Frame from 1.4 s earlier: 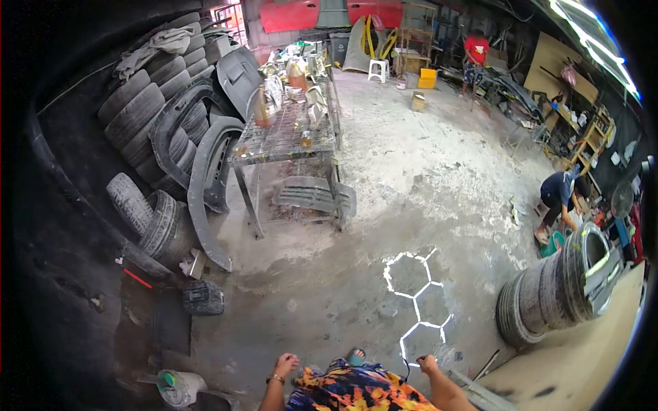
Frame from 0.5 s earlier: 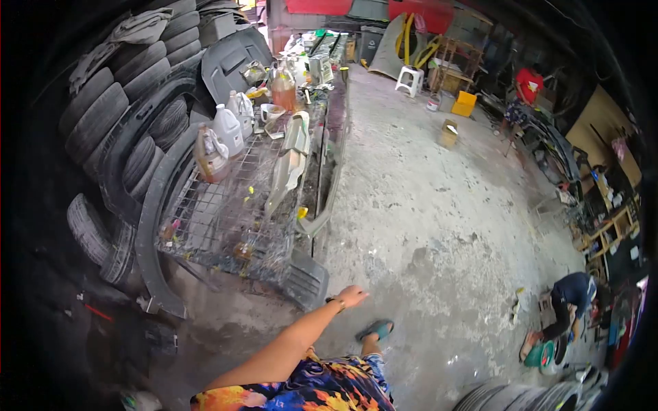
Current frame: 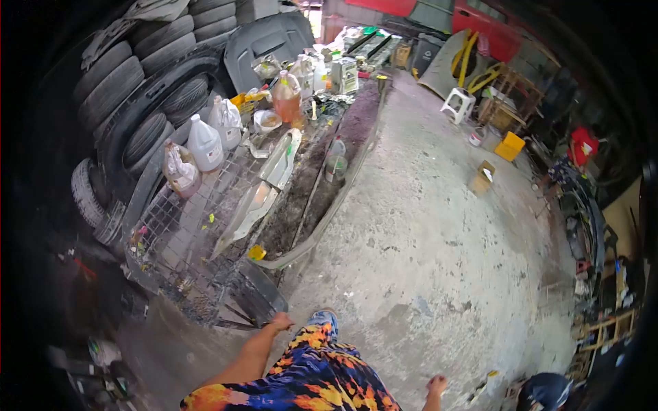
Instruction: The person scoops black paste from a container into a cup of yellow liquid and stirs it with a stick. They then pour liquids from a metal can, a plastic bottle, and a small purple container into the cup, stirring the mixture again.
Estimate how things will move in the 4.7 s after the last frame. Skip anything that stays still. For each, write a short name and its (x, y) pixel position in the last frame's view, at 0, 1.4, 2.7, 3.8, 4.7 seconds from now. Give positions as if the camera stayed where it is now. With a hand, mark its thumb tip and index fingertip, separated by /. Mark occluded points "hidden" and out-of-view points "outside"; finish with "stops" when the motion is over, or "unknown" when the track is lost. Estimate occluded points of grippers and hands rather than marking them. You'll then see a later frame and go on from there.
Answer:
small flat stirring stick: hidden hidden (320, 71) (384, 72) hidden
clear cup of yellow liquid: hidden hidden (330, 79) (371, 99) (434, 329)
left hand: (296, 321)/(288, 325) (363, 171)/(366, 172) (405, 105)/(406, 111) (400, 82)/(388, 89) (441, 325)/(438, 327)
right hand: (437, 373)/(437, 373) (418, 66)/(417, 67) (325, 75)/(323, 76) (385, 69)/(383, 69) (357, 346)/(351, 350)

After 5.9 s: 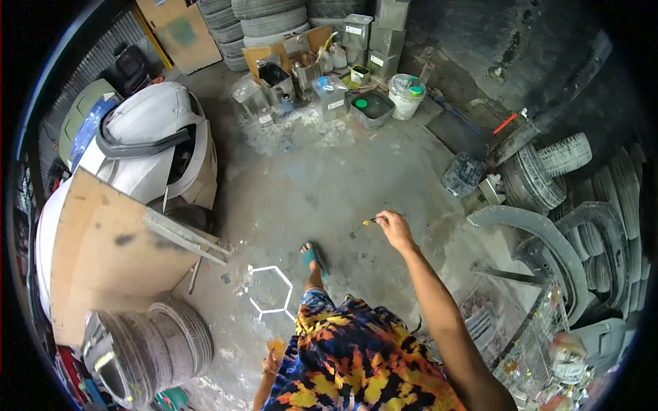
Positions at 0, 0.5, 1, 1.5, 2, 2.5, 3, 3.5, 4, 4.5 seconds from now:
small flat stirring stick: (371, 221) (401, 262) (364, 88) (361, 55) (363, 63) (363, 69) hidden hidden hidden (364, 68)
clear cup of yellow liquid: (276, 349) (232, 173) (255, 89) (281, 59) (296, 71) (291, 79) (290, 82) (290, 80) (292, 79) (295, 70)
left hand: (271, 343)/(272, 348) (227, 176)/(220, 177) (250, 93)/(249, 98) (276, 61)/(272, 65) (285, 78)/(283, 81) (275, 89)/(273, 93) (276, 91)/(273, 96) (277, 90)/(274, 94) (277, 88)/(274, 92) (280, 81)/(277, 83)
right hand: (378, 217)/(380, 214) (403, 255)/(403, 261) (368, 84)/(369, 88) (366, 54)/(366, 56) (367, 62)/(368, 64) (365, 69)/(366, 70) (365, 70)/(366, 71) (364, 72)/(365, 73) (360, 70)/(361, 70) (366, 68)/(365, 69)

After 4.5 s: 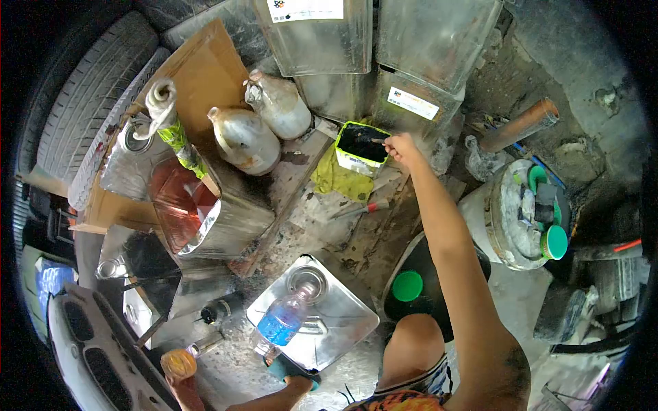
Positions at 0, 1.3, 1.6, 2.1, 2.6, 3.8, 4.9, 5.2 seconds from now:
small flat stirring stick: (378, 141) (358, 146) (364, 140) (386, 141) (306, 229) (389, 143) hidden hidden
clear cup of yellow liquid: (179, 364) hidden hidden (237, 242) (279, 232) (220, 270) (196, 315) (191, 314)
right hand: (385, 138)/(385, 144) (363, 141)/(365, 146) (374, 137)/(374, 140) (401, 140)/(393, 136) (356, 230)/(327, 221) (409, 141)/(409, 139) (377, 143)/(381, 145) (375, 145)/(375, 149)

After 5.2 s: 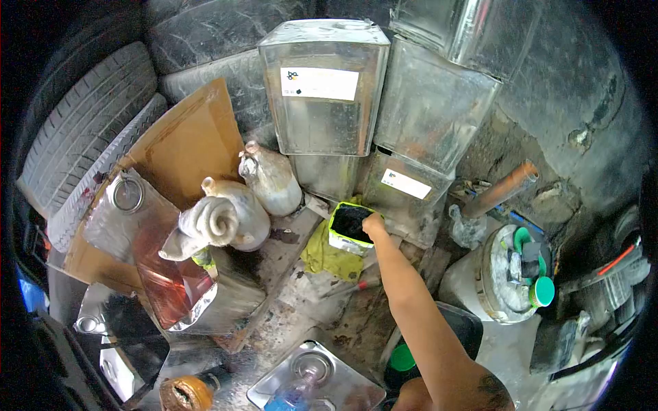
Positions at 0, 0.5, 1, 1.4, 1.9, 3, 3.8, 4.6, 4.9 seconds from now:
small flat stirring stick: hidden (362, 226) (390, 213) (373, 278) (367, 295) hidden hidden (382, 208) (375, 269)
clear cup of yellow liquid: (189, 395) (199, 395) (267, 325) (332, 283) (327, 297) (243, 345) (222, 359) (286, 310) (319, 286)
left hand: (169, 410)/(172, 391) (174, 410)/(173, 389) (249, 338)/(235, 305) (318, 296)/(293, 275) (308, 310)/(283, 287) (221, 358)/(209, 322) (202, 374)/(193, 337) (268, 320)/(250, 292) (300, 302)/(274, 276)
right hand: (364, 222)/(363, 226) (370, 224)/(375, 225) (407, 207)/(403, 209) (395, 280)/(385, 277) (405, 302)/(387, 292) (373, 220)/(373, 219) (362, 228)/(367, 227) (396, 207)/(392, 209) (405, 273)/(392, 266)

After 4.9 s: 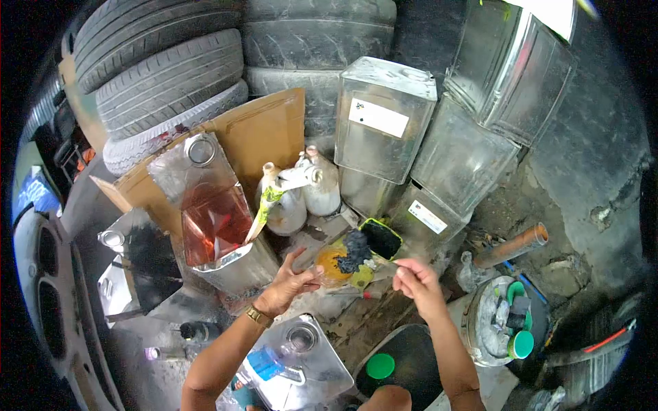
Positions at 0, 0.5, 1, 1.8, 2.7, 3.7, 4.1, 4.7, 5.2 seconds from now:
small flat stirring stick: (380, 260) (322, 303) (237, 347) (178, 341) hidden (187, 357) (204, 366) (185, 377) (206, 402)
clear cup of yellow liquid: (335, 264) (294, 309) (206, 345) (166, 349) (151, 339) (175, 357) (189, 363) (169, 371) (194, 399)
clear plastic bottle with blue label: (270, 361) (270, 361) (270, 361) (261, 360) (200, 372) (198, 364) stops
square metal can with white handle and pierced corners: (297, 365) (297, 365) (297, 365) (297, 365) (297, 365) (299, 363) (295, 367) (285, 375) (276, 361)
left hand: (319, 267)/(303, 249) (271, 321)/(251, 289) (182, 355)/(177, 318) (150, 357)/(149, 336) (135, 346)/(135, 331) (160, 364)/(157, 339) (172, 368)/(170, 342) (154, 374)/(150, 348) (180, 402)/(178, 383)
right hand: (401, 269)/(393, 262) (368, 314)/(339, 303) (228, 381)/(202, 342) (231, 393)/(231, 389) (184, 379)/(186, 378) (300, 331)/(314, 310) (301, 335)/(311, 318) (301, 378)/(325, 365) (298, 355)/(318, 341)

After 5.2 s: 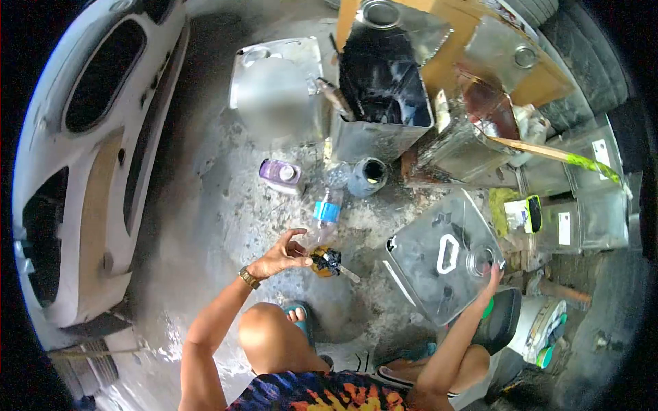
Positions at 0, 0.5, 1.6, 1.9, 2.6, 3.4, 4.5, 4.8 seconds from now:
small flat stirring stick: (345, 271) (323, 282) (290, 263) stops
clear cup of yellow liquid: (325, 262) (300, 276) (275, 263) stops
square metal can with white handle and pierced corners: (444, 257) (375, 265) (334, 277) (345, 279) (375, 267) (333, 264) (286, 272) (278, 273)
left hand: (309, 262)/(306, 230) (288, 279)/(279, 248) (241, 249)/(236, 239) (370, 346)/(351, 296) (381, 321)/(373, 274) (359, 330)/(325, 288) (317, 335)/(266, 294) (309, 338)/(255, 296)
right hand: (496, 263)/(500, 259) (440, 264)/(465, 242) (384, 272)/(422, 252) (387, 272)/(426, 251) (430, 294)/(487, 274) (460, 242)/(451, 233) (439, 241)/(437, 226) (435, 240)/(435, 227)

